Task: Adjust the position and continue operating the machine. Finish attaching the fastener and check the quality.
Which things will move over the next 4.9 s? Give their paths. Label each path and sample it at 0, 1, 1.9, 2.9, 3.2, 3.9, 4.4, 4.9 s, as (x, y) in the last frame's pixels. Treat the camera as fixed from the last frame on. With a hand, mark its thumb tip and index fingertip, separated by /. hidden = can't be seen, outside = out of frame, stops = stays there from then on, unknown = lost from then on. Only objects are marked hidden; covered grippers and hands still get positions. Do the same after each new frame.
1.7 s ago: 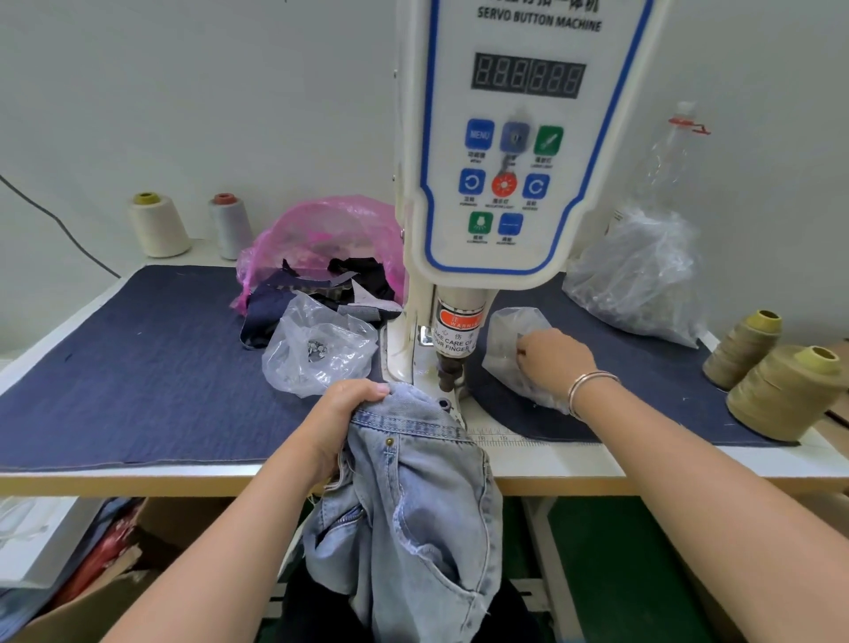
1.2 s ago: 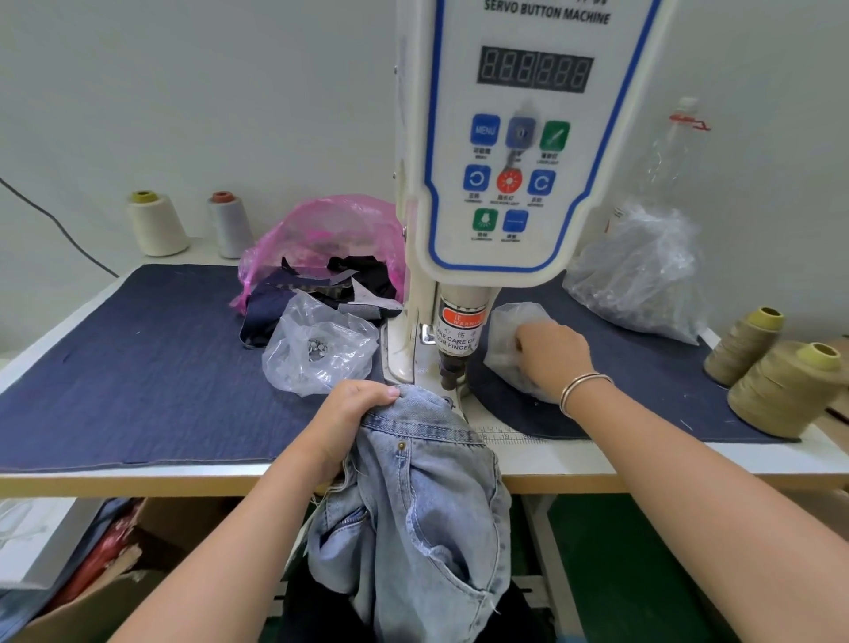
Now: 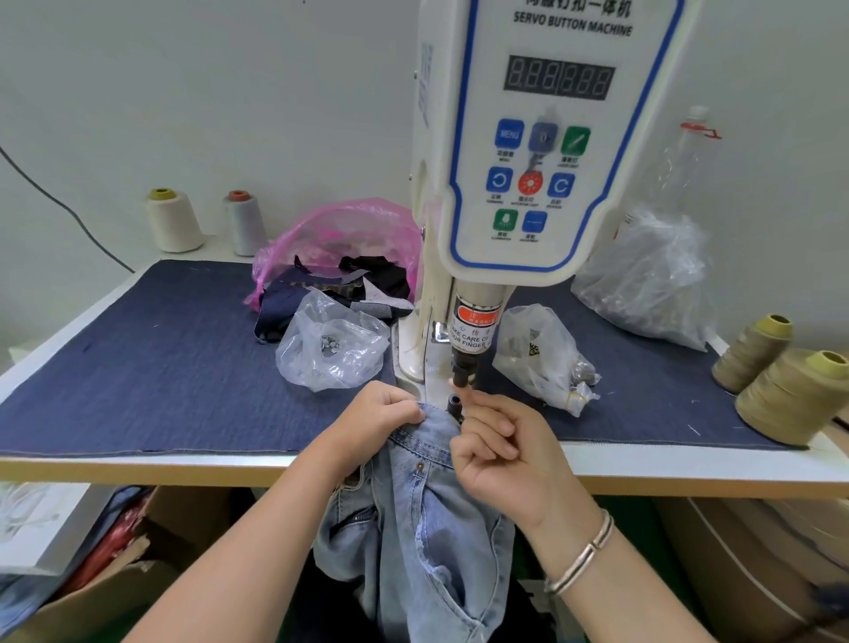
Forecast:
light blue denim jeans: (422, 524) (399, 516) (410, 537) (418, 525) (416, 523) (412, 503) (417, 503) (391, 507)
left hand: (428, 416)/(389, 421) (387, 386)/(407, 382) (405, 394)/(410, 407) (414, 377)/(407, 419) (415, 373)/(410, 420) (431, 426)/(391, 432) (417, 387)/(440, 397) (371, 394)/(393, 398)
right hand: (465, 401)/(467, 387) (353, 337)/(347, 335) (350, 387)/(364, 380) (454, 394)/(453, 399) (469, 407)/(462, 399) (469, 414)/(444, 415) (428, 547)/(429, 496) (464, 503)/(459, 480)

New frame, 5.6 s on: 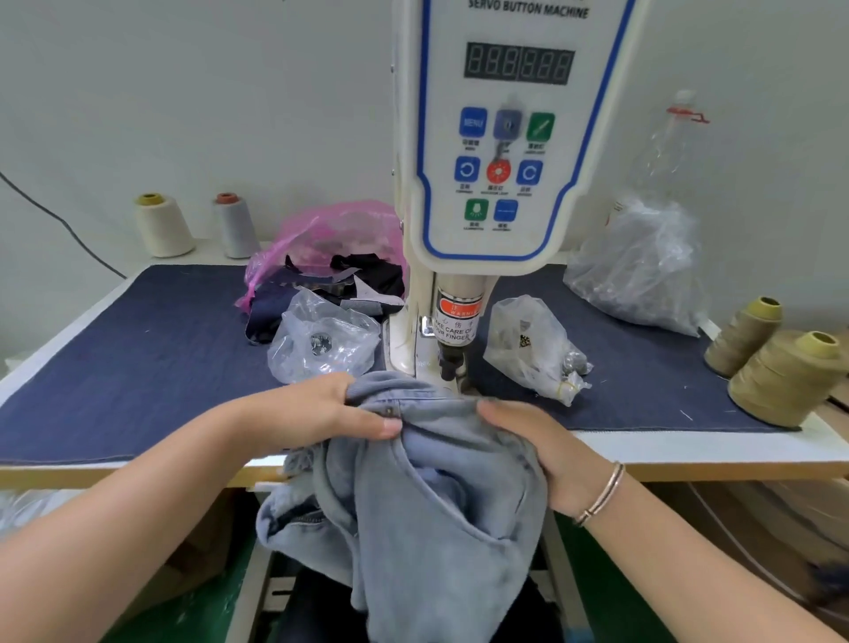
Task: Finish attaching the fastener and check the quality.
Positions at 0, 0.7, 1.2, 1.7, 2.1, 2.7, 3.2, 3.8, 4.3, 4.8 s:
light blue denim jeans: (414, 504) (418, 508) (420, 494) (420, 483) (419, 469) stops
left hand: (409, 433)/(431, 408) (405, 409)/(424, 395) (404, 432)/(413, 393) (410, 384)/(420, 381) (397, 337)/(401, 344) (424, 386)/(429, 378) (404, 351)/(407, 370) (410, 374)/(419, 370) (416, 359)/(415, 371) (405, 378)/(410, 370)
right hand: (464, 411)/(437, 419) (486, 442)/(467, 444) (470, 389)/(453, 408) (462, 384)/(457, 364) (451, 363)/(457, 345) (475, 367)/(482, 322) (452, 393)/(459, 337) (459, 384)/(461, 334) (448, 397)/(455, 342) (459, 384)/(453, 347)

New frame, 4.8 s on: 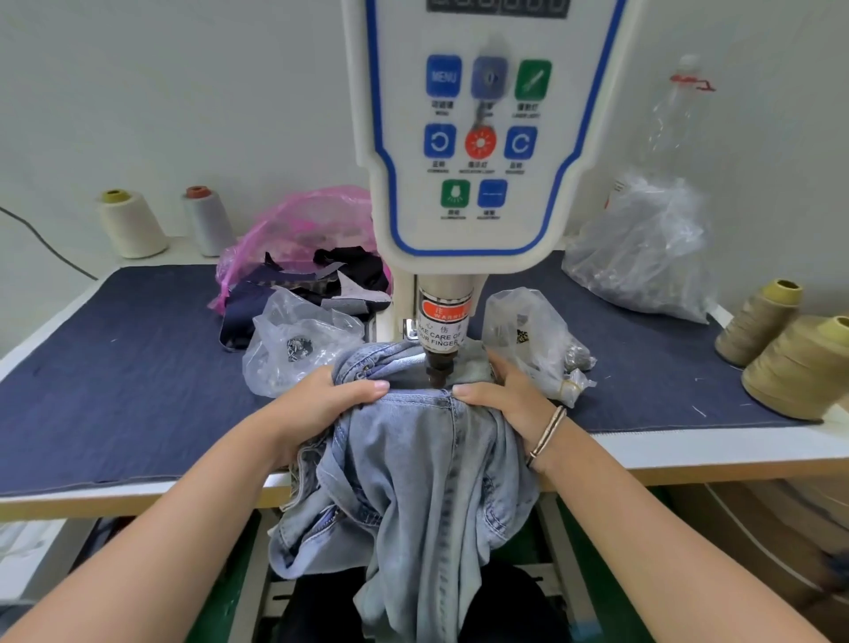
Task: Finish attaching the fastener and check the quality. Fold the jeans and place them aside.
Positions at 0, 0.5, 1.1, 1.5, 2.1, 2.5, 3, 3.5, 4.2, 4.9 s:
light blue denim jeans: (411, 480) (406, 484) (409, 486) (413, 497) (413, 526) (396, 520) (393, 521) (392, 529) (386, 539) (381, 552)
left hand: (390, 386)/(397, 375) (393, 375)/(396, 381) (392, 380)/(397, 381) (400, 375)/(416, 400) (411, 405)/(400, 438) (380, 403)/(353, 420) (382, 397)/(357, 419) (382, 406)/(357, 428) (390, 420)/(358, 434) (387, 415)/(379, 433)
right hand: (451, 390)/(444, 348) (448, 386)/(444, 360) (450, 385)/(444, 361) (475, 377)/(446, 377) (459, 429)/(470, 448) (519, 341)/(524, 338) (519, 331)/(519, 331) (452, 373)/(459, 389) (444, 388)/(434, 396) (373, 412)/(347, 402)

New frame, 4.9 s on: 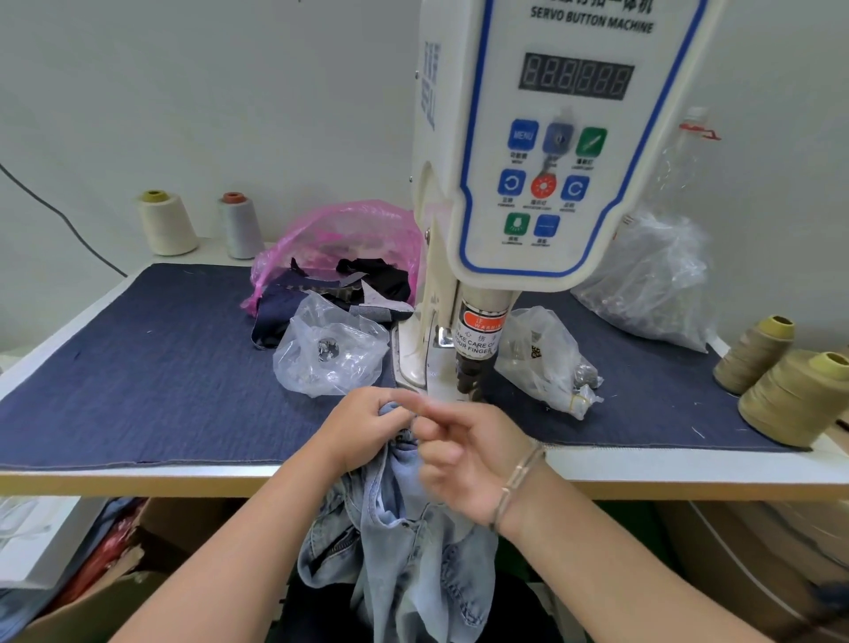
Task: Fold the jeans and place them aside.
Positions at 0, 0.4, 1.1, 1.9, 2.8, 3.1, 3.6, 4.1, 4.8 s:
light blue denim jeans: (402, 544) (401, 535) (398, 531) (404, 522) (396, 523) (396, 511) (420, 546) (446, 545) (443, 517)
left hand: (412, 416)/(402, 433) (399, 408)/(399, 421) (396, 409)/(394, 418) (408, 398)/(379, 415) (406, 389)/(387, 413) (397, 350)/(411, 383) (410, 426)/(422, 421) (433, 430)/(416, 448) (418, 404)/(402, 419)
right hand: (408, 410)/(387, 398) (352, 342)/(348, 356) (322, 324)/(323, 330) (468, 400)/(466, 402) (424, 490)/(424, 488) (370, 537)/(392, 488) (473, 441)/(471, 463) (476, 443)/(477, 475) (487, 400)/(493, 421)

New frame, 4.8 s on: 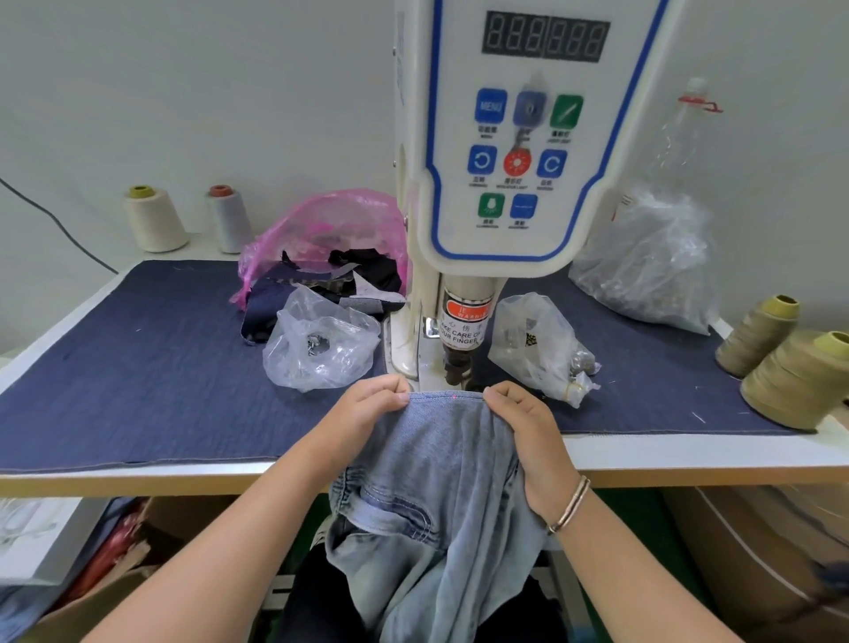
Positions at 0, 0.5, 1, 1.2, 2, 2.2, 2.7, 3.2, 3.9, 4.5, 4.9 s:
light blue denim jeans: (435, 510) (435, 515) (435, 514) (434, 514) (438, 527) (410, 528) stops
small metal rivet cap: hidden hidden hidden hidden (462, 444) (461, 545) (455, 566) stops
left hand: (408, 397)/(392, 412) (408, 402)/(398, 418) (410, 402)/(397, 418) (409, 400)/(397, 418) (370, 406)/(376, 410) stops
right hand: (480, 391)/(485, 412) (485, 392)/(489, 416) (488, 392)/(494, 414) (486, 391)/(490, 415) (496, 416)/(510, 443) (540, 334)/(525, 346) (528, 342)/(529, 340) (526, 333)/(528, 335) (458, 374)/(466, 385) (454, 376)/(459, 391) (453, 378)/(458, 394)

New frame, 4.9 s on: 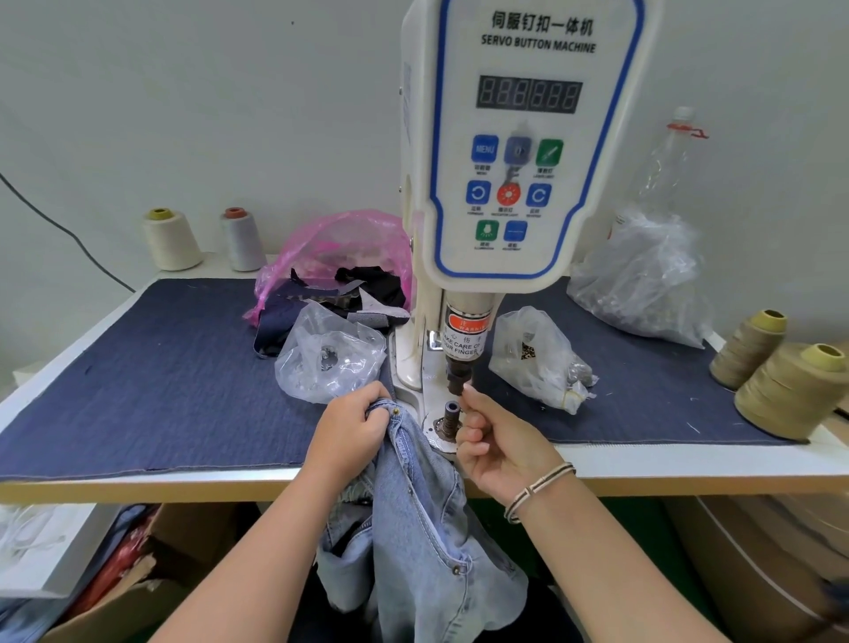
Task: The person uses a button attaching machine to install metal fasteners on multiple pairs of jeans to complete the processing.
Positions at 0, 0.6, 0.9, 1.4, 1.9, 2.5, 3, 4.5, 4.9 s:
light blue denim jeans: (414, 541) (416, 539) (408, 555) (404, 538) (405, 538) (418, 538) (415, 538) (414, 542) (429, 533)
small metal rivet cap: (456, 570) (458, 570) hidden hidden hidden (460, 573) (462, 573) (463, 574) (488, 594)
small metal rivet tack: hidden hidden hidden hidden hidden hidden (464, 389) (452, 406) (452, 406)
left hand: (377, 412)/(383, 420) (380, 411)/(383, 421) (393, 419)/(388, 418) (382, 414)/(385, 422) (382, 417)/(378, 431) (383, 411)/(382, 420) (382, 411)/(385, 421) (382, 413)/(385, 422) (430, 422)/(449, 403)
right hand: (455, 388)/(460, 403) (467, 395)/(453, 396) (358, 378)/(335, 387) (343, 357)/(343, 350) (332, 346)/(327, 351) (447, 444)/(442, 430) (469, 400)/(465, 388) (469, 408)/(460, 388) (427, 444)/(442, 462)

